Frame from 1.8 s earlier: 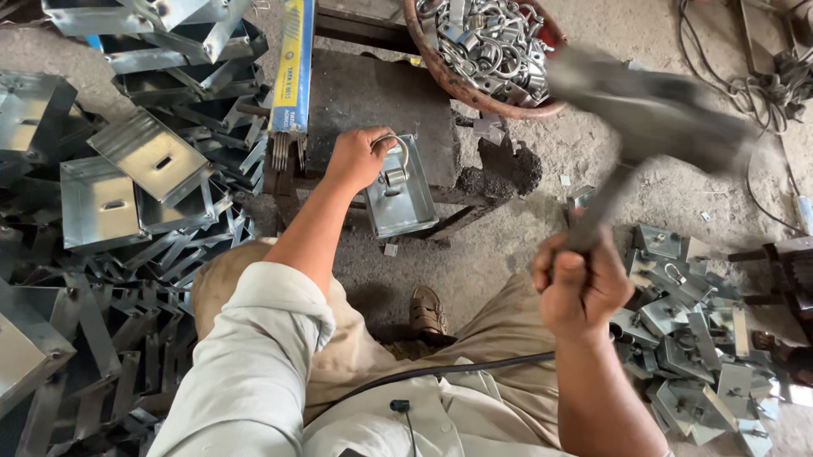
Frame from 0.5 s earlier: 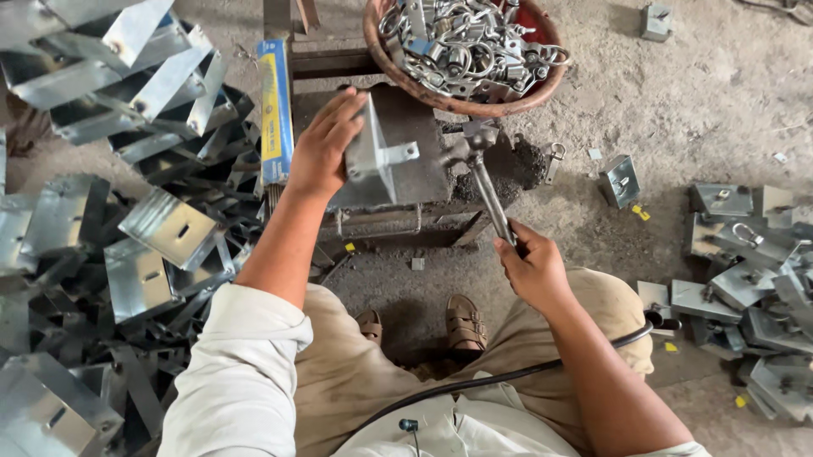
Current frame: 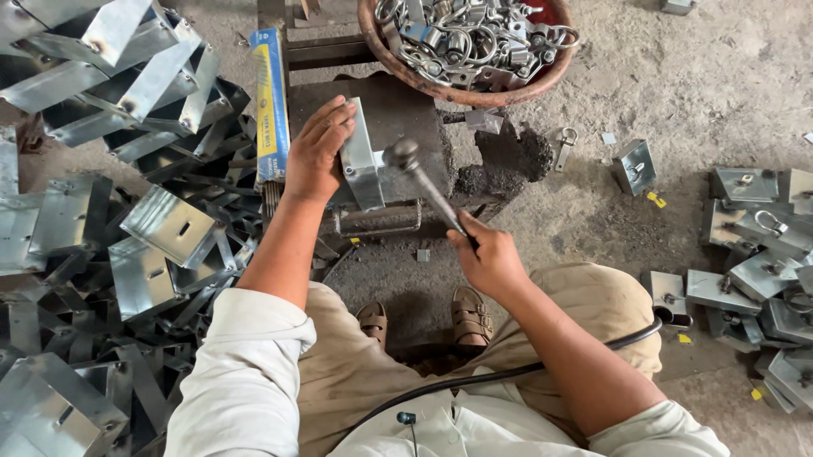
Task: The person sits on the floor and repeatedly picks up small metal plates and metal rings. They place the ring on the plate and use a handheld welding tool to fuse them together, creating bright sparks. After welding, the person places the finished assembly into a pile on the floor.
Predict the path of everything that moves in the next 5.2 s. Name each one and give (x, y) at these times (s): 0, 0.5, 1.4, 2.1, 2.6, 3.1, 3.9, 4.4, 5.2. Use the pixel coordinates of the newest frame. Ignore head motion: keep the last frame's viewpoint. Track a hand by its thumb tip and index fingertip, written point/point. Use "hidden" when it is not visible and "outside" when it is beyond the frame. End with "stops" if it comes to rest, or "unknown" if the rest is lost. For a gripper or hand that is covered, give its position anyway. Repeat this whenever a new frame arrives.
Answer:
steel hammer: (426, 184) (492, 169) (488, 160) stops
metal ring latch with tab: (379, 159) (354, 148) stops
black welding electrode holder with cable: (669, 317) (669, 317) (649, 326) (603, 165) (429, 192) (410, 191) stops
left hand: (346, 133)/(351, 130) (366, 209)/(364, 185) (361, 137)/(353, 133) (364, 147)/(355, 142) (352, 143)/(346, 139) stops
right hand: (457, 232)/(465, 207) (511, 215)/(512, 191) (641, 298)/(647, 325) (646, 156)/(617, 145) (423, 208)/(452, 172) (399, 223)/(434, 177) (397, 225)/(429, 178) stops

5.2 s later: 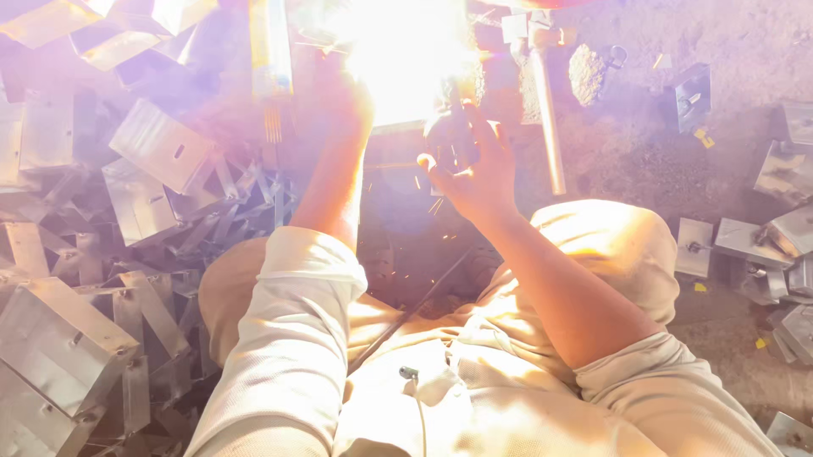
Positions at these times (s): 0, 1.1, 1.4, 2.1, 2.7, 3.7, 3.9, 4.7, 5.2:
shallow slotted metal tray: (390, 74) (390, 74) (390, 74) (375, 78) (402, 103) (413, 101) (417, 92) stops
metal ring latch with tab: (385, 63) (385, 63) (385, 63) (371, 65) (400, 134) (418, 94) hidden hidden hidden
black welding electrode holder with cable: (450, 132) (447, 135) (498, 108) (520, 111) (583, 114) (492, 133) (495, 137) (488, 130) (489, 130)
left hand: (376, 49)/(373, 43) (370, 53)/(373, 45) (362, 40)/(360, 40) (422, 125)/(342, 90) (349, 159)/(430, 148) (363, 162)/(343, 69) (362, 158)/(343, 62) (362, 153)/(341, 57) (360, 149)/(340, 53)
right hand: (425, 163)/(467, 103) (423, 166)/(467, 104) (492, 108)/(499, 90) (541, 108)/(514, 115) (595, 138)/(580, 110) (484, 166)/(509, 128) (485, 163)/(505, 127) (483, 163)/(502, 128) (484, 159)/(497, 126)

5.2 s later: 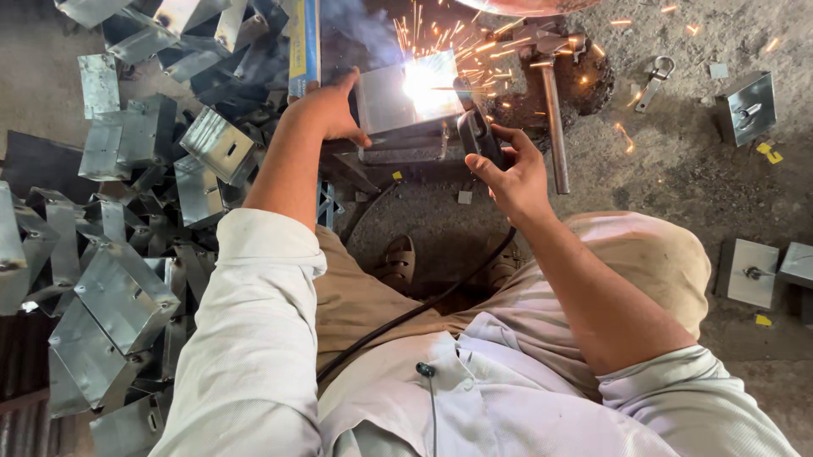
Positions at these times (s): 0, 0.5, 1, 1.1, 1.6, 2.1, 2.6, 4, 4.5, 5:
shallow slotted metal tray: (409, 95) (378, 118) (378, 118) (378, 118) (378, 118) (378, 118) (378, 118) (378, 118) (442, 83) (495, 144)
metal ring latch with tab: hidden (379, 112) (379, 112) (379, 112) (379, 112) (379, 112) (379, 112) (379, 112) (440, 81) (506, 178)
black welding electrode holder with cable: (478, 132) (495, 136) (334, 243) (316, 241) (330, 196) (330, 189) (337, 186) (595, 95) (758, 290) outside
left hand: (365, 151)/(352, 67) (396, 167)/(375, 134) (439, 217)/(433, 202) (446, 226)/(440, 213) (448, 240)/(447, 206) (450, 240)/(448, 201) (451, 238)/(449, 201) (413, 179)/(410, 160) (403, 135)/(391, 67) (509, 173)/(577, 146)
right hand: (470, 158)/(490, 129) (534, 128)/(527, 106) (421, 222)/(416, 187) (411, 227)/(404, 190) (413, 197)/(408, 158) (413, 194)/(411, 156) (418, 192)/(418, 154) (700, 92)/(641, 64) (773, 288)/(757, 318) (771, 297)/(740, 316)

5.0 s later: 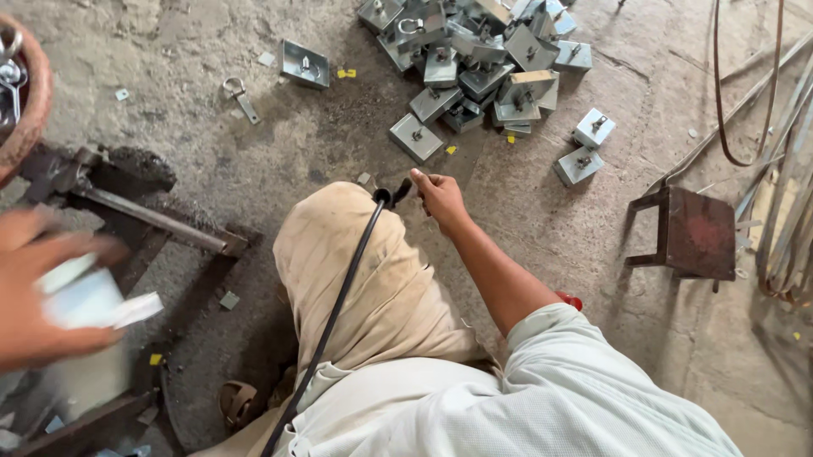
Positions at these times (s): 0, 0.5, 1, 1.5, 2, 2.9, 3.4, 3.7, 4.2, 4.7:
steel hammer: (127, 207) (127, 207) (127, 207) (127, 207) (127, 207) (127, 207) (127, 207) (127, 207) (127, 207) (129, 152)
shallow slotted metal tray: (86, 298) (470, 76) stops
metal ring latch with tab: (135, 310) (477, 70) stops
metal ring latch with tab: hidden hidden hidden hidden hidden hidden outside outside (54, 311) outside
left hand: (110, 318)/(124, 252) (310, 216)/(265, 159) outside outside outside (1, 295)/outside outside outside outside/(35, 297) outside
right hand: (414, 171)/(418, 195) (413, 168)/(419, 188) (205, 104)/(223, 121) (93, 260)/(106, 260) (81, 286)/(95, 283) (127, 304)/(135, 290) (123, 299)/(124, 277) (83, 214)/(87, 143) (125, 320)/(117, 309) (192, 196)/(177, 149)

